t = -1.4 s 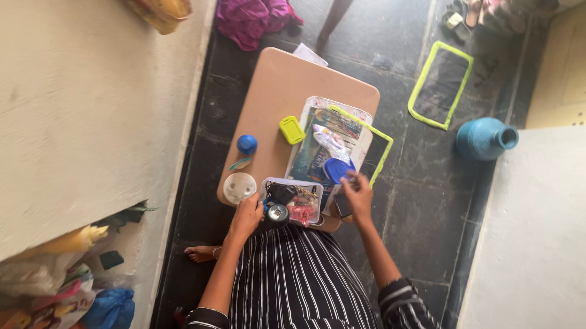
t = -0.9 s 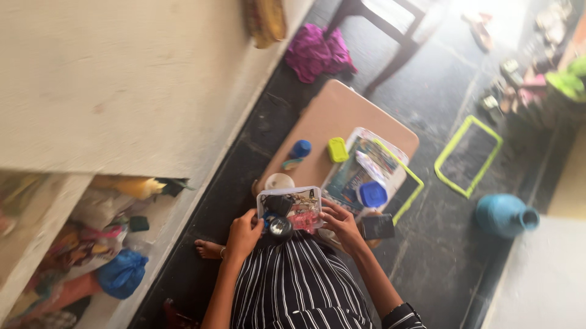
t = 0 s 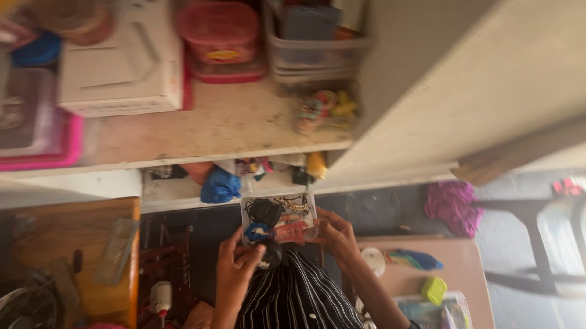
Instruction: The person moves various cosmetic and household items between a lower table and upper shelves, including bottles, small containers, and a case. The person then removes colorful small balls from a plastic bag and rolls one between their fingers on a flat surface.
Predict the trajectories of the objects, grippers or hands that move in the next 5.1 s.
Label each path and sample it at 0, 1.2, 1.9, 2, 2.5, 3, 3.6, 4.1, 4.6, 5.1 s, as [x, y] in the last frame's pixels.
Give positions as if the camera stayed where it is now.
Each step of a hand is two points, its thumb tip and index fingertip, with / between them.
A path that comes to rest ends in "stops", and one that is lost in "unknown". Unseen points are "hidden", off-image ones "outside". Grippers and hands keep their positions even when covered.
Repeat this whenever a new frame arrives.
clear plastic tray of accessories: [279, 218] [265, 203] [239, 164] [238, 150] [231, 101] [226, 91] [229, 86] stops
small round black jar: [267, 254] [225, 227] [251, 180] [253, 163] [252, 101] [247, 90] [253, 83] stops
left hand: [260, 246]/[244, 229] [226, 240]/[217, 220] [241, 211]/[244, 194] [243, 198]/[245, 177] [233, 117]/[238, 103] [237, 118]/[242, 103] [243, 129]/[241, 106] [273, 193]/[281, 188] [278, 246]/[278, 247] [320, 236]/[318, 229]
right hand: [319, 222]/[313, 211] [299, 216]/[299, 206] [291, 192]/[282, 185] [292, 170]/[281, 165] [276, 110]/[270, 106] [242, 109]/[260, 81] [243, 117]/[260, 85] [292, 228]/[307, 225] [317, 292]/[308, 292] outside

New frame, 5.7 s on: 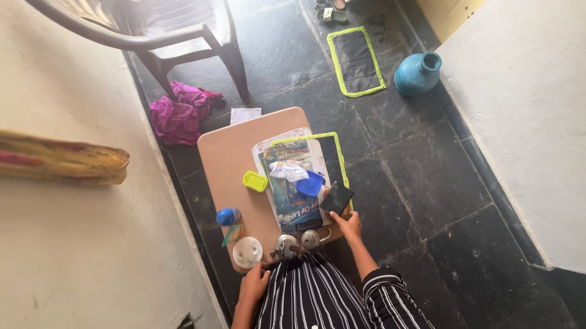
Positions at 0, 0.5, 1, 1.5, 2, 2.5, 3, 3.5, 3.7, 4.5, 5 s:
flat black case: [336, 198] [342, 182] [321, 198] stops
mustard-brown box with worn label: [337, 209] [340, 196] [342, 184] [345, 185] [339, 205] [231, 293] outside outside outside outside outside
left hand: [268, 271]/[265, 266] [271, 247]/[267, 245] [274, 242]/[270, 241] [274, 247]/[270, 246] [293, 215]/[298, 213] [208, 304]/[216, 279] outside outside outside outside outside
right hand: [328, 210]/[352, 208] [326, 189]/[356, 188] [338, 195]/[349, 189] [346, 190]/[352, 194] [356, 214]/[359, 215] [252, 261]/[249, 256] outside outside outside outside outside

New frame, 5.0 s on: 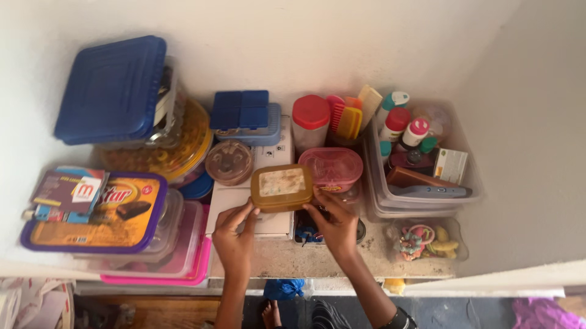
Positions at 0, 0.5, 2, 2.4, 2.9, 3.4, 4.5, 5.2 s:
mustard-brown box with worn label: [282, 186] [334, 155] [333, 153] [310, 152] stops
left hand: [256, 211]/[250, 200] [307, 167]/[304, 162] [312, 181]/[308, 170] [340, 270]/[339, 254] outside outside outside outside
right hand: [307, 206]/[314, 189] [355, 175]/[363, 165] [338, 200]/[342, 188] [357, 323]/[355, 301] outside outside outside outside

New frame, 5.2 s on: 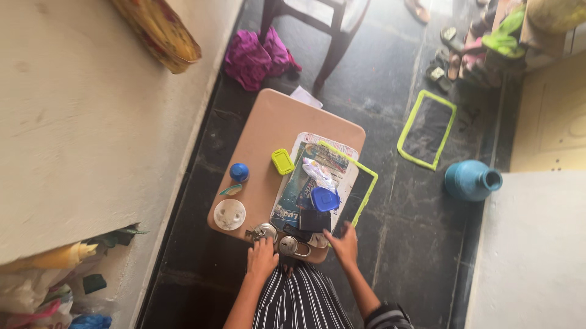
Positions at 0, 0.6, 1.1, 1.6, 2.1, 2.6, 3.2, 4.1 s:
clear container with blue lid: [325, 198] [333, 201] [330, 232] outside outside outside outside outside
left hand: [277, 256]/[270, 242] [274, 238]/[265, 224] [333, 252]/[305, 225] outside outside outside outside outside
right hand: [324, 232]/[345, 223] [323, 211]/[344, 197] [332, 244]/[337, 211] outside/[262, 318] outside outside outside outside

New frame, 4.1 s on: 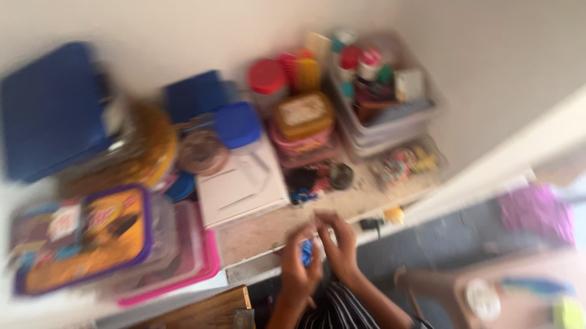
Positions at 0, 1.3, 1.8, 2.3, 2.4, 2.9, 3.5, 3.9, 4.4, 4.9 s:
small lime-green box: [568, 313] [568, 313] [568, 313] [547, 297] [546, 298] outside outside outside [371, 326] [268, 184]
left hand: [316, 240]/[311, 227] outside [465, 314]/[457, 304] [481, 300]/[476, 296] [485, 304]/[479, 300] [551, 311]/[547, 310] outside outside outside/[342, 321] [253, 223]/[245, 208]
right hand: [320, 226]/[320, 221] outside [553, 318]/[565, 323] [534, 297]/[557, 303] [534, 299]/[555, 305] outside outside outside outside/[383, 302] [286, 194]/[287, 163]

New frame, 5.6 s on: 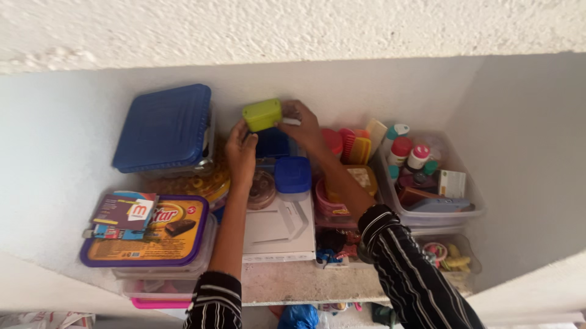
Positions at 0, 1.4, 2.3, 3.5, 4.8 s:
round white-lidded container: outside outside outside outside [291, 260]
left hand: [257, 135]/[246, 117] outside outside outside [278, 288]/[267, 267]
right hand: [277, 124]/[280, 107] outside outside outside [314, 270]/[320, 254]

